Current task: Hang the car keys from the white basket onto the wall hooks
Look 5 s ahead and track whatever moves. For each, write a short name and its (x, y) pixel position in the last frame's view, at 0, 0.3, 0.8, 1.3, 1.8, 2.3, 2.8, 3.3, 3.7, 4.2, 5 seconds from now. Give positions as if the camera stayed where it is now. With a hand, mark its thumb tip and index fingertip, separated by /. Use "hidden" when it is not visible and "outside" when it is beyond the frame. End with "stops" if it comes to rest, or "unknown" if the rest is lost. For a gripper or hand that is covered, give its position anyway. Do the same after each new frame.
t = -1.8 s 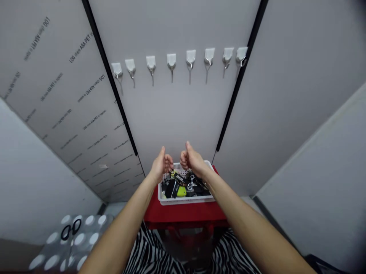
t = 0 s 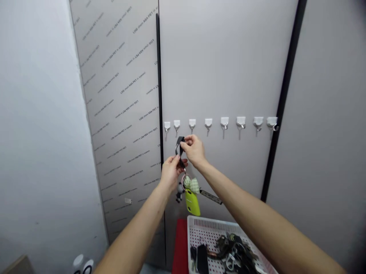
lime green key fob with bow and strap: (189, 186) (171, 164) (168, 164) stops
black key fob with braided strap: (206, 257) (206, 257) (206, 257) (213, 254) (218, 252) (208, 228) (190, 185) (177, 157) stops
keys with silver clip keychain: hidden hidden hidden hidden hidden hidden hidden hidden hidden (229, 256) (207, 222)
left hand: (181, 155)/(181, 159) (167, 138)/(168, 144) (169, 153)/(167, 149) (207, 239)/(209, 232) (213, 258)/(214, 252) (212, 221)/(213, 221) (194, 177)/(192, 176) (179, 144)/(180, 147) (184, 170)/(184, 165) outside/(233, 261) (207, 220)/(207, 219)
right hand: (181, 143)/(184, 141) (167, 129)/(167, 126) (173, 142)/(171, 133) (220, 252)/(213, 242) (226, 257)/(222, 252) (223, 218)/(216, 214) (190, 163)/(189, 166) (174, 134)/(175, 138) (187, 157)/(187, 159) (241, 260)/(236, 251) (227, 228)/(225, 227)

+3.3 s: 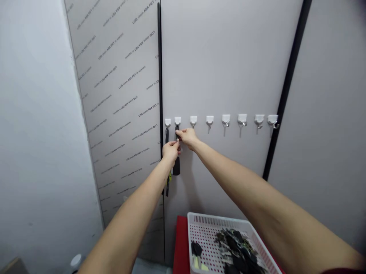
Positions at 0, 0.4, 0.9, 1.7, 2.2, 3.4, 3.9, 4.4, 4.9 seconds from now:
keys with silver clip keychain: hidden hidden (229, 251) (207, 219) (208, 219) (210, 224) (209, 216) (197, 159) (192, 142)
left hand: (180, 142)/(181, 144) (185, 168)/(185, 163) (236, 272)/(233, 256) (209, 217)/(208, 216) (208, 215)/(210, 215) (212, 211)/(211, 214) (215, 213)/(203, 196) (200, 159)/(200, 157) (193, 147)/(192, 144)
right hand: (175, 132)/(176, 136) (188, 155)/(188, 157) (241, 255)/(236, 246) (228, 224)/(225, 223) (219, 226)/(213, 224) (224, 229)/(212, 222) (215, 209)/(211, 213) (200, 145)/(199, 145) (194, 132)/(194, 130)

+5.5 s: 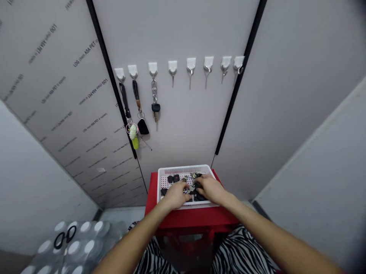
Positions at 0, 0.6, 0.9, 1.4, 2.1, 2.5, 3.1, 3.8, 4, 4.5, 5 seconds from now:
bunch of brass keys on rings: (194, 181) (196, 184) (196, 182) (183, 173) (189, 169) (183, 165) (170, 123) (173, 99) stops
bunch of small black-headed keys: hidden hidden hidden hidden hidden hidden (175, 187) (175, 187) (175, 187) (180, 185) (182, 184)
left hand: (190, 194)/(190, 186) (174, 181)/(178, 180) (178, 183)/(176, 173) (182, 169)/(185, 169) (189, 165)/(191, 166) (180, 157)/(178, 158) (170, 111)/(171, 109) (164, 128)/(165, 121) (171, 172)/(173, 165) (172, 188)/(178, 179) (169, 179)/(174, 173)
right hand: (198, 189)/(195, 184) (200, 187)/(193, 183) (196, 169)/(194, 170) (191, 154)/(191, 153) (192, 151)/(191, 149) (194, 148)/(191, 146) (175, 109)/(176, 112) (184, 102)/(182, 99) (186, 166)/(183, 166) (185, 190)/(186, 191) (188, 174)/(188, 177)

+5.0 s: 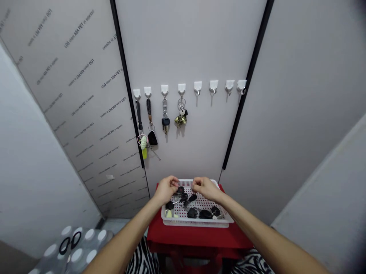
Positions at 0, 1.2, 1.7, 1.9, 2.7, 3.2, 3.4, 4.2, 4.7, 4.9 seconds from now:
bunch of small black-headed keys: (188, 197) (194, 178) (187, 171) (189, 170) (199, 102) (196, 106) stops
black car keys on ring: (209, 213) (209, 213) (209, 213) (209, 213) (209, 213) (209, 213) (209, 213) (200, 181) (196, 176) (193, 172)
left hand: (175, 191)/(179, 185) (191, 181)/(193, 177) (188, 172)/(189, 173) (189, 171)/(190, 169) (191, 111)/(191, 100) (191, 139)/(193, 129) (189, 196)/(192, 189) (201, 189)/(202, 184) (194, 171)/(196, 172) (196, 170)/(196, 172)
right hand: (194, 188)/(193, 191) (194, 172)/(191, 172) (192, 166)/(190, 169) (192, 168)/(191, 169) (202, 93)/(201, 95) (206, 113)/(202, 110) (203, 191)/(199, 190) (199, 171)/(200, 172) (200, 167)/(197, 167) (196, 168)/(195, 169)

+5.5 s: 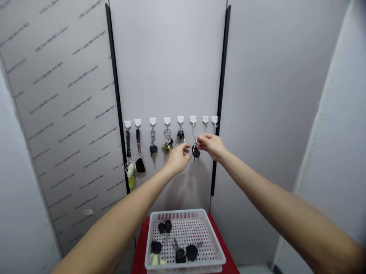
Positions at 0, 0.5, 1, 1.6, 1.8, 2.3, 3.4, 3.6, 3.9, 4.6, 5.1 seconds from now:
black car keys on ring: (196, 150) (194, 138) stops
black car keys on ring: (186, 253) (186, 253) (182, 255) (183, 222) (186, 202) (205, 140) (206, 136) stops
pair of black car keys: (165, 228) (165, 228) (165, 228) (165, 228) (165, 228) (165, 228) (168, 226) (171, 239) (175, 236) (206, 160) (218, 133)
left hand: (190, 156)/(190, 148) (190, 157)/(190, 148) (178, 258)/(182, 250) (177, 224)/(175, 224) (180, 204)/(179, 204) (205, 153)/(205, 145) (164, 232)/(167, 228) (164, 238)/(169, 237) (162, 235)/(167, 229) (199, 180)/(201, 170) (207, 167)/(207, 156)
right hand: (197, 137)/(199, 139) (196, 128)/(197, 128) (189, 252)/(185, 248) (185, 217)/(187, 219) (189, 196)/(191, 198) (207, 134)/(209, 135) (171, 227)/(165, 228) (172, 228)/(167, 230) (176, 228)/(174, 233) (207, 153)/(208, 156) (218, 126)/(221, 126)

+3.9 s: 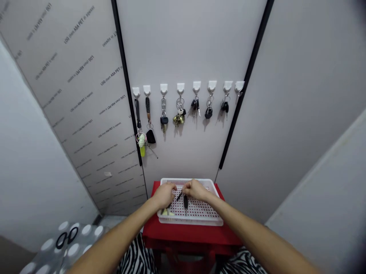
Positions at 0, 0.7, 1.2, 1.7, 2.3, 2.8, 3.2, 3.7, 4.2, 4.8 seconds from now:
lime green key fob with bow and strap: (141, 138) (141, 138) (141, 138) (141, 138) (141, 138) (141, 138) (138, 125) (136, 127) (127, 121) (181, 178)
black key fob with braided strap: (150, 126) (150, 126) (150, 126) (150, 126) (150, 126) (150, 126) (148, 119) (141, 114) (129, 110) (189, 182)
keys with silver clip keychain: (164, 117) (164, 117) (164, 117) (164, 117) (164, 117) (164, 117) (160, 116) (164, 107) (183, 153) hidden
pair of black car keys: (184, 197) (224, 131) (243, 101) (236, 107) stops
left hand: (172, 195)/(177, 191) (213, 151)/(215, 141) (224, 137)/(226, 127) (200, 143)/(200, 135) (177, 129)/(159, 104) (153, 129)/(144, 116) (153, 126)/(136, 116) (136, 98)/(139, 102) (126, 92)/(129, 96) (184, 195)/(183, 174)
right hand: (184, 191)/(183, 195) (225, 123)/(226, 126) (244, 91)/(249, 91) (242, 107)/(241, 107) (182, 129)/(197, 99) (169, 132)/(167, 119) (160, 121)/(161, 121) (162, 101)/(159, 106) (175, 147)/(179, 151) (177, 103)/(177, 107)

